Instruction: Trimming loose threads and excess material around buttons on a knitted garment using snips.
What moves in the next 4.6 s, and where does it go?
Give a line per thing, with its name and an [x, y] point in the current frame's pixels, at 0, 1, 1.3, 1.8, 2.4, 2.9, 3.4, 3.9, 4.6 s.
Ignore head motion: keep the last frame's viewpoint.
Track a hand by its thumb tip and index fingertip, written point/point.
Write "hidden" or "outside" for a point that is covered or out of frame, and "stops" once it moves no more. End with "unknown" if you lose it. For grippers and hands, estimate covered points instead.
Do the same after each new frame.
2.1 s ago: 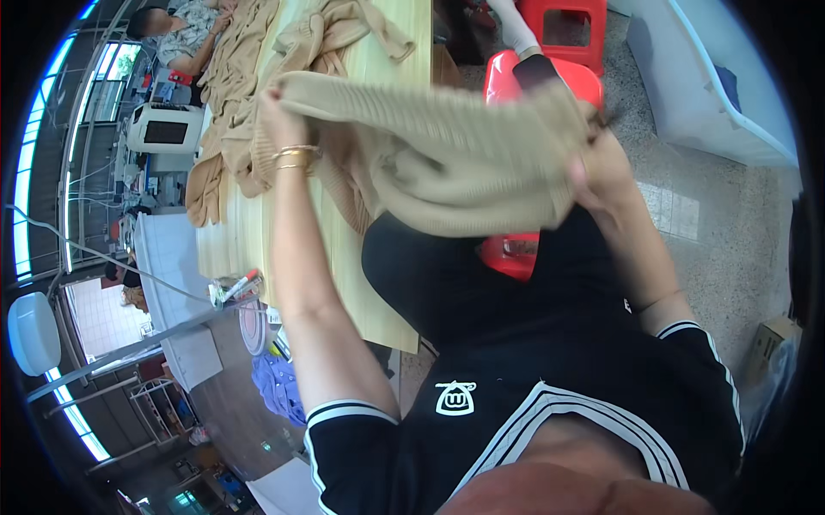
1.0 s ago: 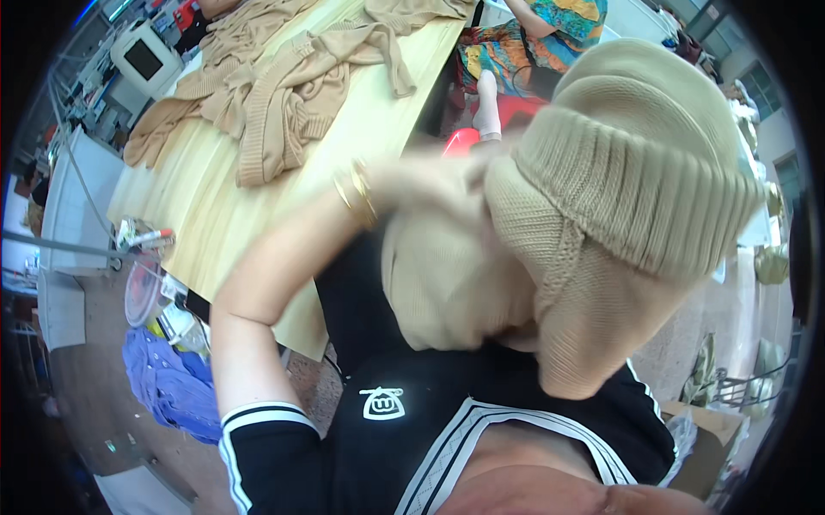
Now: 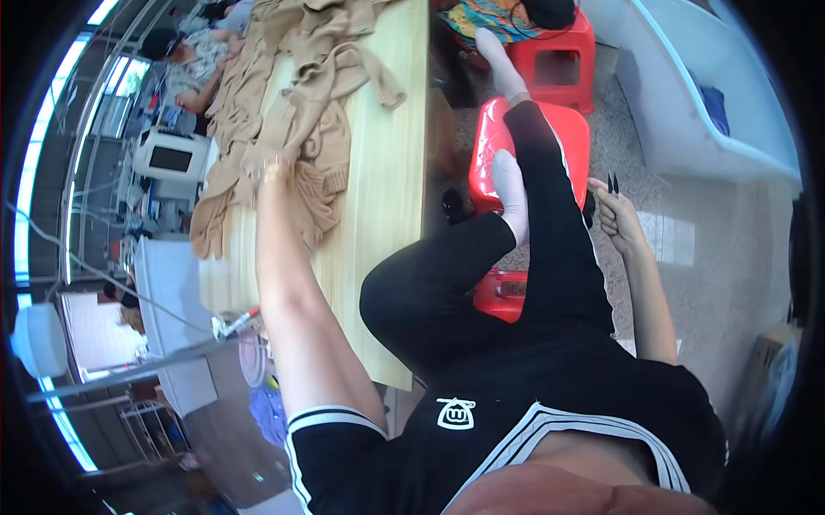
tan knitted cardigan: [309, 129] [235, 201] [323, 201] [317, 217] [355, 253] [354, 281] [360, 287] [378, 284] [395, 290]
metal thread snips: [612, 189] [552, 182] [559, 201] [553, 205] [501, 229] [416, 275] [401, 256] hidden hidden
left hand: [286, 118]/[264, 112] [44, 220]/[54, 181] [228, 231]/[226, 210] [211, 271]/[211, 261] [362, 287]/[372, 266] [343, 325]/[340, 296] [388, 319]/[356, 293] [365, 313]/[373, 293] [375, 305]/[381, 297]
right hand: [596, 188]/[586, 180] [536, 190]/[523, 184] [545, 212]/[534, 206] [542, 216]/[530, 212] [480, 256]/[465, 235] [399, 301]/[394, 301] [388, 275]/[366, 271] [382, 264]/[385, 282] [388, 265]/[434, 286]

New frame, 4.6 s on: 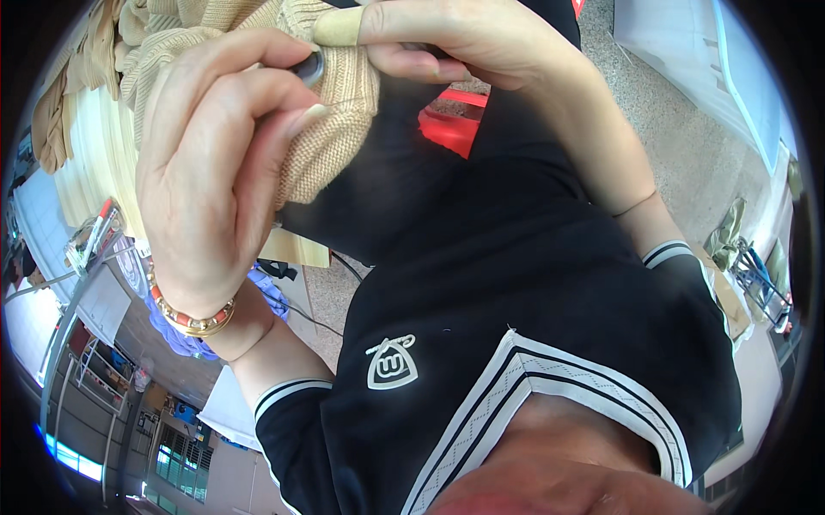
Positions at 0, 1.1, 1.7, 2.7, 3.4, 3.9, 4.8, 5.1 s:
tan knitted cardigan: [309, 90] [324, 94] [318, 85] [296, 102] [295, 119] [282, 108] stops
metal thread snips: hidden [458, 29] [438, 26] [359, 27] [359, 26] outside [490, 7] [457, 24]
left hand: [276, 105]/[293, 84] [287, 120]/[325, 92] [279, 48]/[300, 35] [276, 23]/[292, 6] [217, 9]/outside [248, 188]/[221, 173] [224, 156]/[212, 95] [227, 138]/[229, 87]
right hand: [319, 10]/[423, 66] [400, 48]/[375, 12] [427, 75]/outside [367, 69]/[305, 25] [372, 57]/[352, 1] [388, 55]/[373, 5] [455, 37]/outside [407, 88]/outside

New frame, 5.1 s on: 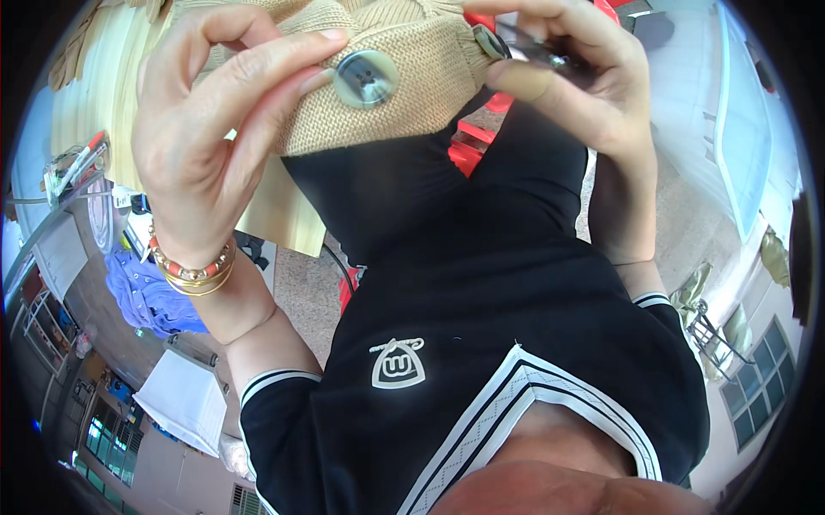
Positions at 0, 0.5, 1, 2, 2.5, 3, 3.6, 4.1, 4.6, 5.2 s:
tan knitted cardigan: [367, 71] [333, 69] [331, 58] [326, 54] [313, 49] [316, 86] [348, 54] [342, 34] [339, 10] [357, 10]
metal thread snips: [544, 54] [442, 89] [438, 148] [414, 93] [384, 103] [429, 41] [639, 13] [579, 25] [496, 55] [448, 71]
left hand: [287, 81]/[322, 28] [301, 95]/[295, 71] [323, 106]/[318, 77] [314, 99]/[301, 78] [315, 77]/[301, 62] [182, 103]/[184, 76] [205, 131]/[215, 97] [267, 83]/[285, 50] [323, 79]/[320, 57] [323, 31]/[325, 20]
right hand: [485, 91]/[471, 1] [442, 109]/[386, 57] [437, 121]/[393, 89] [444, 111]/[413, 48] [454, 106]/[420, 62] [441, 81]/[417, 7] [685, 85]/[665, 55] outside [464, 95]/[470, 28] [439, 82]/[430, 31]

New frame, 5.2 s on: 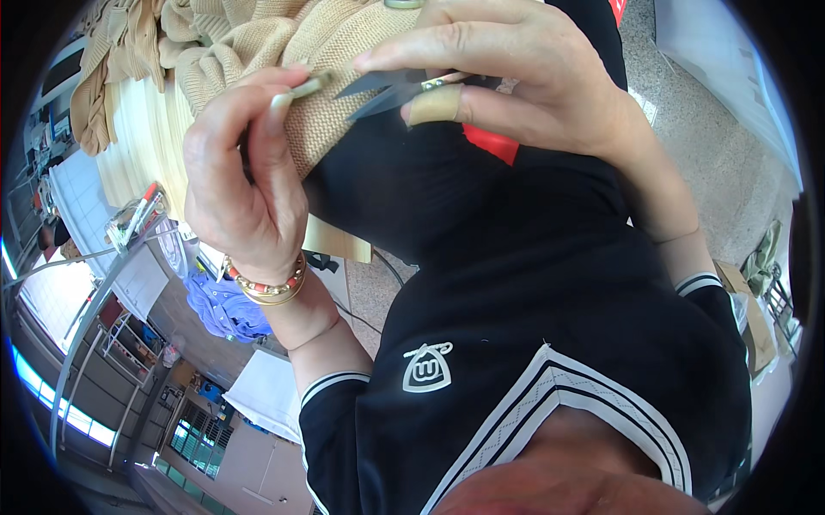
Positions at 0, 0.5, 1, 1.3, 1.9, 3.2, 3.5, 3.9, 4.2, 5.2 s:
tan knitted cardigan: [297, 64] [284, 76] [277, 78] [278, 77] [272, 85] [267, 100] [274, 106] [302, 137] [328, 104] [284, 91]
metal thread snips: [410, 86] [353, 49] [340, 55] [335, 57] [326, 62] [354, 51] [396, 38] hidden hidden [371, 48]
left hand: [279, 92]/[273, 85] [248, 78]/[233, 72] [257, 83]/[239, 74] [256, 78]/[243, 71] [255, 81]/[243, 72] [192, 145]/[181, 127] [233, 176]/[243, 143] [254, 218]/[252, 186] [270, 191]/[261, 149] [251, 164]/[245, 147]
right hand: [413, 95]/[366, 60] [402, 50]/[309, 22] [376, 44]/[326, 28] unknown

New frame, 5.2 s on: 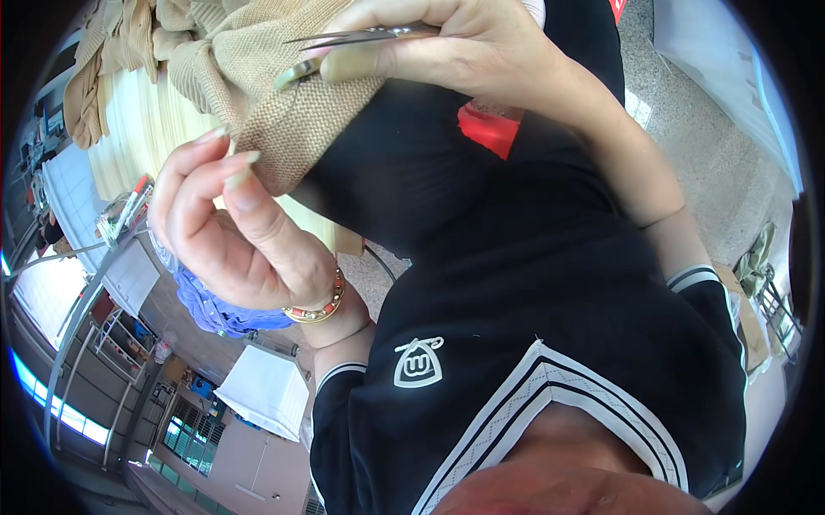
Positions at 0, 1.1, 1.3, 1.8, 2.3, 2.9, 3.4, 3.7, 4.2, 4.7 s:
tan knitted cardigan: [277, 77] [272, 57] [271, 57] [280, 60] [295, 78] [291, 96] [282, 107] [279, 107] [278, 110] [270, 112]
metal thread snips: [367, 35] [354, 57] [344, 61] [342, 72] [417, 86] [391, 103] [359, 105] [352, 122] [342, 131] [328, 140]
left hand: [242, 151]/[237, 134] [248, 86]/[231, 81] [248, 91]/[233, 83] [227, 97]/[222, 67] [299, 145]/[271, 106] [300, 174]/[251, 170] [311, 170]/[261, 163] [314, 168]/[266, 158] [318, 172]/[273, 155] unknown
right hand: [360, 67]/[312, 49] [385, 80]/[328, 12] [387, 86]/[331, 17] [392, 100]/[343, 45] [443, 122]/[393, 52] [394, 124]/[349, 65] [401, 130]/[346, 74] [395, 132]/[338, 88] [371, 114]/[307, 91] [355, 101]/[292, 101]

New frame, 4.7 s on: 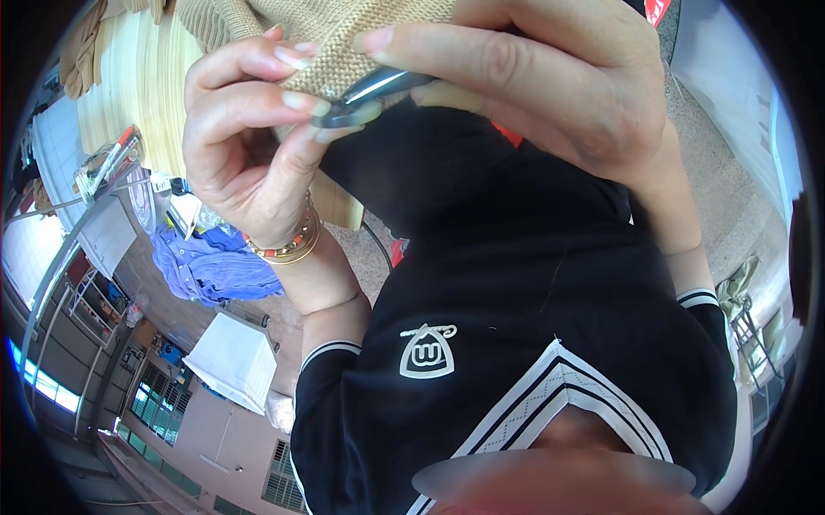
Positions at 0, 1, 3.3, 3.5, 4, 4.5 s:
tan knitted cardigan: [316, 36] [325, 36] outside outside outside outside
metal thread snips: [384, 85] [372, 92] hidden outside [520, 38] [513, 6]
right hand: [420, 48]/[356, 23] [491, 91]/[413, 44] outside outside [492, 64]/[461, 9] [490, 49]/outside

